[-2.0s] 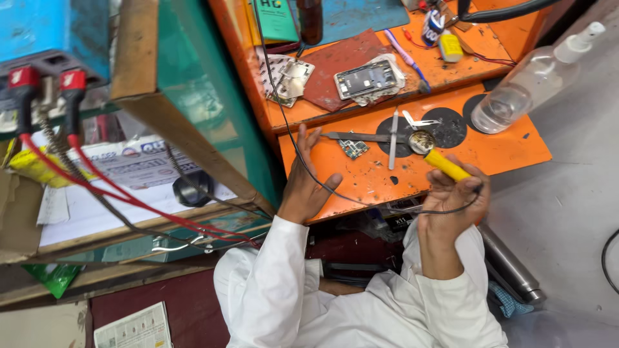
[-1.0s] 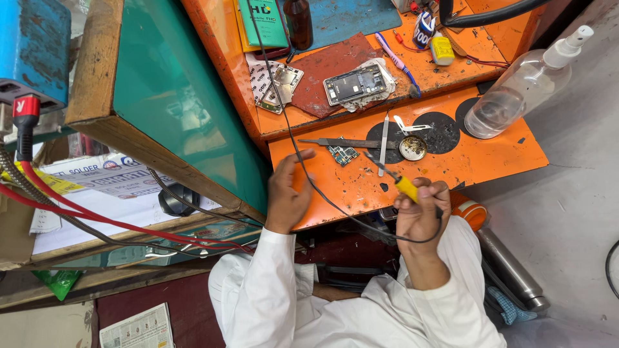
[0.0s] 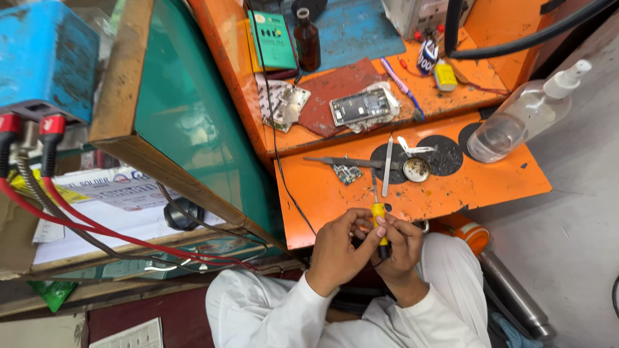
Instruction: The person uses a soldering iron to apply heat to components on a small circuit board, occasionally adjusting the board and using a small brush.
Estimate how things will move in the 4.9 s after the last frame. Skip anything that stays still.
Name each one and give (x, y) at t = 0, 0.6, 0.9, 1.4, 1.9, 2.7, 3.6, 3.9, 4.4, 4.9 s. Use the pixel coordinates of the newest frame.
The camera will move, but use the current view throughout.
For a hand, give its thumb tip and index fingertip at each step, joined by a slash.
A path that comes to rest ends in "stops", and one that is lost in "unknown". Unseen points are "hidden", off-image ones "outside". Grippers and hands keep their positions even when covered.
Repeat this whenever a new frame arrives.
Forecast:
yellow-handled soldering iron: (378, 215) (347, 196) (340, 196) (340, 197) (341, 197) (374, 225) (384, 239) stops
flat dark metal file: (352, 162) (352, 162) (342, 163) (346, 150) (390, 116) (418, 215) (428, 232) (440, 234) (425, 229) (448, 235)
left hand: (382, 229)/(370, 221) (347, 207)/(358, 211) (340, 207)/(352, 213) (340, 209)/(352, 213) (339, 208)/(354, 214) (373, 235)/(366, 237) (376, 248)/(377, 259) (377, 239)/(379, 259) stops
right hand: (368, 228)/(382, 219) (390, 177)/(389, 165) (364, 170)/(368, 162) (365, 159)/(372, 155) (392, 135)/(399, 131) (429, 234)/(434, 222) (435, 255)/(442, 243) (446, 255)/(454, 248) (432, 252)/(438, 245) (450, 247)/(457, 240)

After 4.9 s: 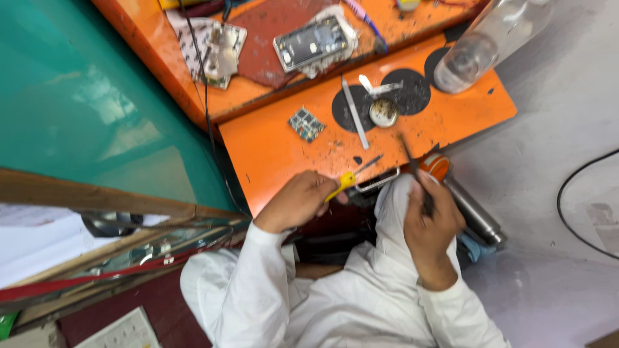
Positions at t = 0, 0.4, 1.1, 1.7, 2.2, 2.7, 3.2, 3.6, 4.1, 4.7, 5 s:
yellow-handled soldering iron: (344, 182) (344, 183) (345, 185) (335, 171) (334, 170) (385, 194) (407, 185) (417, 168) (417, 163) (410, 150) (410, 153)
flat dark metal file: (414, 170) (402, 167) (408, 188) (389, 140) (384, 124) (384, 124) (384, 124) (385, 122) (382, 123) stops
small round flux tin: (383, 113) (409, 118) (413, 123) stops
left hand: (339, 184)/(341, 206) (337, 185)/(340, 208) (337, 181)/(339, 204) (327, 178)/(336, 199) (326, 181)/(340, 192) (377, 216)/(368, 176) (365, 119)/(375, 85) (373, 116)/(366, 81) (370, 110)/(360, 79) (362, 100)/(360, 86) (351, 98)/(360, 82)
right hand: (416, 182)/(423, 173) (410, 185)/(413, 176) (409, 190)/(408, 181) (396, 168)/(445, 134) (427, 295)/(434, 282) (373, 208)/(377, 205) (399, 184)/(414, 190) (412, 175)/(423, 171) (414, 165)/(421, 160) (407, 149)/(414, 146) (406, 151)/(413, 146)

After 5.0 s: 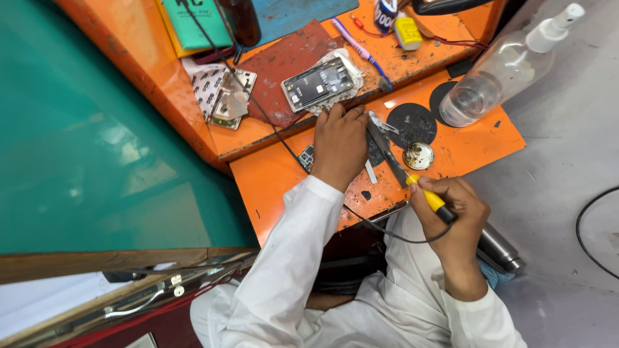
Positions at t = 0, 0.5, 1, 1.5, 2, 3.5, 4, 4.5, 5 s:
yellow-handled soldering iron: (417, 185) (411, 165) (416, 174) (414, 174) (414, 165) (410, 187) (421, 204) (418, 201) (423, 197)
flat dark metal file: (385, 151) (385, 147) (386, 144) (385, 144) (386, 152) (385, 148) (377, 176) stops
pink and purple toothbrush: (363, 52) (363, 52) (363, 52) (363, 52) (363, 52) (363, 52) (363, 52) (363, 52) (358, 38)
left hand: (356, 128)/(365, 112) (356, 128)/(365, 112) (356, 127)/(368, 108) (354, 134)/(366, 109) (358, 134)/(373, 111) (369, 128)/(372, 110) (406, 45)/(402, 38) (403, 13)/(402, 12) (426, 40)/(426, 37)
right hand: (413, 182)/(420, 178) (408, 170)/(416, 166) (413, 178)/(421, 173) (409, 171)/(417, 168) (412, 167)/(419, 164) (406, 201)/(407, 196) (411, 209)/(424, 211) (411, 206)/(423, 206) (416, 204)/(424, 203)

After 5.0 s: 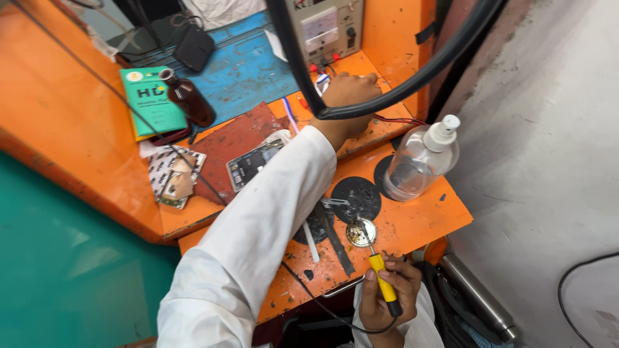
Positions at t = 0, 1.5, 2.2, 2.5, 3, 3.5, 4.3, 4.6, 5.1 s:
yellow-handled soldering iron: (378, 265) (430, 315) (353, 294) (353, 297) (357, 293) (363, 278) (360, 275) stops
flat dark metal file: (335, 240) (335, 240) (335, 240) (320, 250) (323, 245) stops
pink and purple toothbrush: (291, 118) (245, 199) stops
left hand: (366, 107)/(366, 103) outside (306, 237)/(305, 230) (310, 260)/(301, 234) (320, 264)/(304, 223) (325, 267)/(306, 221) (323, 265)/(305, 221) (325, 264)/(305, 218) (325, 264)/(302, 216)
right hand: (372, 272)/(379, 272) (425, 319)/(437, 319) (349, 297)/(350, 291) (352, 302)/(352, 299) (355, 303)/(357, 300) (364, 285)/(371, 284) (359, 280)/(366, 278) stops

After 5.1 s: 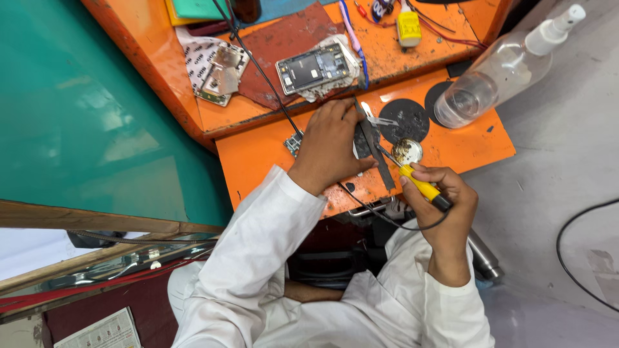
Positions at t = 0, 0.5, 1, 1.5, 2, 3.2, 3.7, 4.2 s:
yellow-handled soldering iron: (410, 174) (410, 177) (410, 177) (413, 177) (414, 180) (431, 183) (442, 184) (442, 187)
left hand: (374, 167)/(361, 117) (374, 166)/(359, 115) (373, 166)/(359, 116) (373, 164)/(358, 114) (372, 164)/(359, 114) (371, 138)/(360, 134) (370, 143)/(364, 135) (371, 146)/(363, 137)
right hand: (409, 181)/(417, 178) (406, 185)/(415, 181) (406, 184)/(416, 179) (408, 182)/(417, 178) (410, 185)/(418, 179) (453, 177)/(432, 171) (462, 188)/(443, 186) (465, 184)/(442, 184)

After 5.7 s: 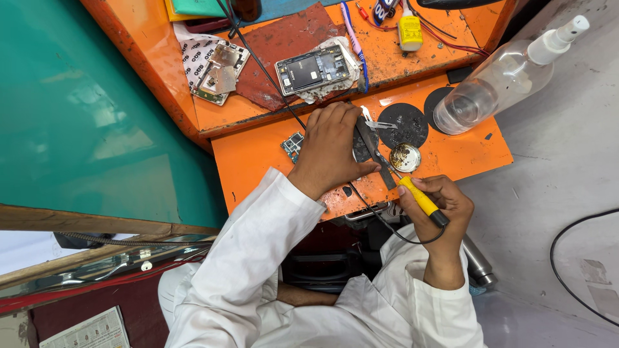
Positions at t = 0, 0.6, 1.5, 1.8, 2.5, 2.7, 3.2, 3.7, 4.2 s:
yellow-handled soldering iron: (410, 187) (411, 185) (410, 183) (412, 182) (407, 174) (411, 179) (409, 179) (405, 171) (406, 173)
right hand: (402, 188)/(411, 184) (405, 187)/(412, 183) (403, 186)/(410, 181) (406, 185)/(412, 181) (403, 175)/(412, 176) stops

